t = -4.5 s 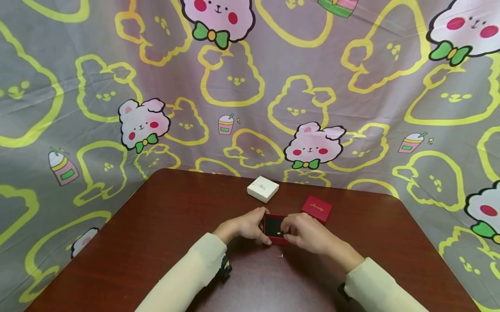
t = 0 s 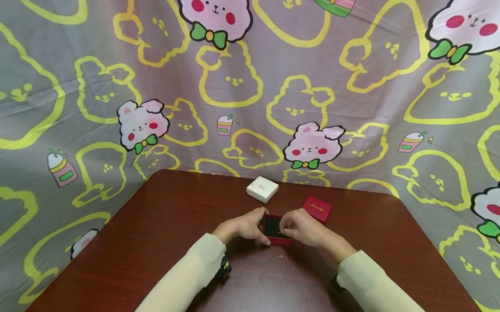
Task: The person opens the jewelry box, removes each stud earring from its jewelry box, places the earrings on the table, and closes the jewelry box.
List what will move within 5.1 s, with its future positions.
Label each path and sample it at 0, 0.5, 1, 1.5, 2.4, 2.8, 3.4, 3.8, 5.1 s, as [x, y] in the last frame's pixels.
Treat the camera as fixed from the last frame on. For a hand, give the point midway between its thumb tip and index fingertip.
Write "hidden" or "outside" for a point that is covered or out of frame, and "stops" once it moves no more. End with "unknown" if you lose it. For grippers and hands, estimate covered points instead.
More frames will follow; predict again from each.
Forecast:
small silver stud earring: [280, 232] [281, 234] [282, 236] [282, 238] [278, 254] [276, 258] [276, 262] stops
right hand: [281, 233] [282, 235] [284, 238] [283, 240] [278, 254] [276, 259] [276, 264] [277, 259] [288, 236]

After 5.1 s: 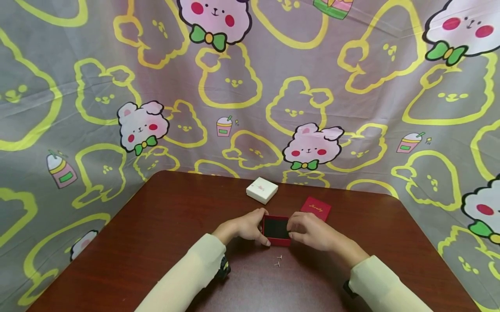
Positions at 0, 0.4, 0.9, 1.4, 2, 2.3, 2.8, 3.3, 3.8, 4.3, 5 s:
red jewelry box lid with gold lettering: [316, 208] [316, 208] [316, 208] [316, 208] [311, 208] [311, 209] [310, 210] [306, 208] [300, 213] [295, 217] [287, 221]
right hand: [288, 236] [292, 229] [298, 220] [305, 216] [310, 214] [310, 214] [309, 215] [304, 213] [299, 218] [294, 221] [286, 227]

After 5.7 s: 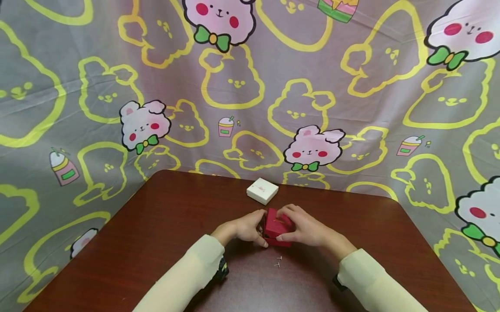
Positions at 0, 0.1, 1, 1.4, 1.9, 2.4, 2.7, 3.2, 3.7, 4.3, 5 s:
red jewelry box base with black insert: [277, 239] [277, 239] [277, 239] [277, 239] [277, 239] [277, 239] [278, 238] [279, 237] [287, 226] [299, 210] [316, 201]
red jewelry box lid with gold lettering: [278, 224] [278, 224] [278, 226] [278, 225] [277, 227] [278, 227] [278, 227] [280, 226] [287, 215] [299, 202] [317, 195]
left hand: [268, 233] [268, 231] [269, 231] [270, 234] [269, 235] [268, 234] [268, 235] [270, 233] [274, 219] [274, 216] [265, 196]
right hand: [276, 229] [276, 229] [273, 232] [274, 233] [273, 234] [278, 233] [278, 232] [281, 231] [287, 221] [300, 209] [318, 203]

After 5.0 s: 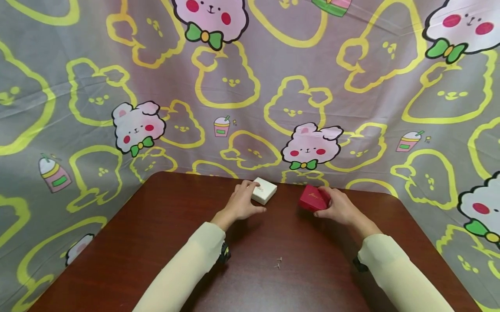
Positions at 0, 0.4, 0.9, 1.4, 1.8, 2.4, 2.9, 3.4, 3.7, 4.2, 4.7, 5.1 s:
red jewelry box base with black insert: [312, 206] [317, 201] [320, 200] [324, 203] stops
red jewelry box lid with gold lettering: [314, 198] [318, 193] [321, 193] [325, 196] stops
white jewelry box: [263, 190] [263, 190] [263, 188] [263, 189] [263, 190] [263, 190] [263, 189] [268, 193] [270, 196] [275, 206] [275, 215] [274, 218]
left hand: [263, 197] [260, 190] [262, 189] [260, 189] [258, 194] [258, 195] [257, 195] [262, 199] [265, 202] [268, 211] [270, 219] [269, 221]
right hand: [317, 202] [321, 198] [325, 197] [329, 202] [328, 202] [319, 198] [299, 201] [287, 203] [282, 206] [281, 209] [276, 217] [275, 221]

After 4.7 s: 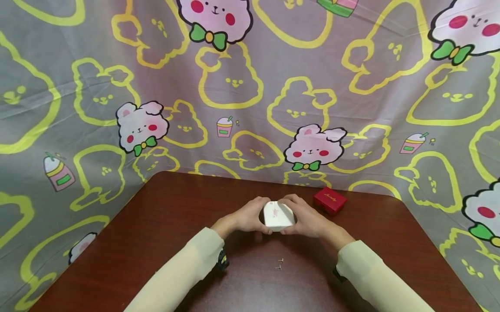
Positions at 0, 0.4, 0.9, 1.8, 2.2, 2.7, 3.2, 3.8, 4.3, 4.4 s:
right hand: [279, 218] [277, 222] [278, 225] [277, 228] stops

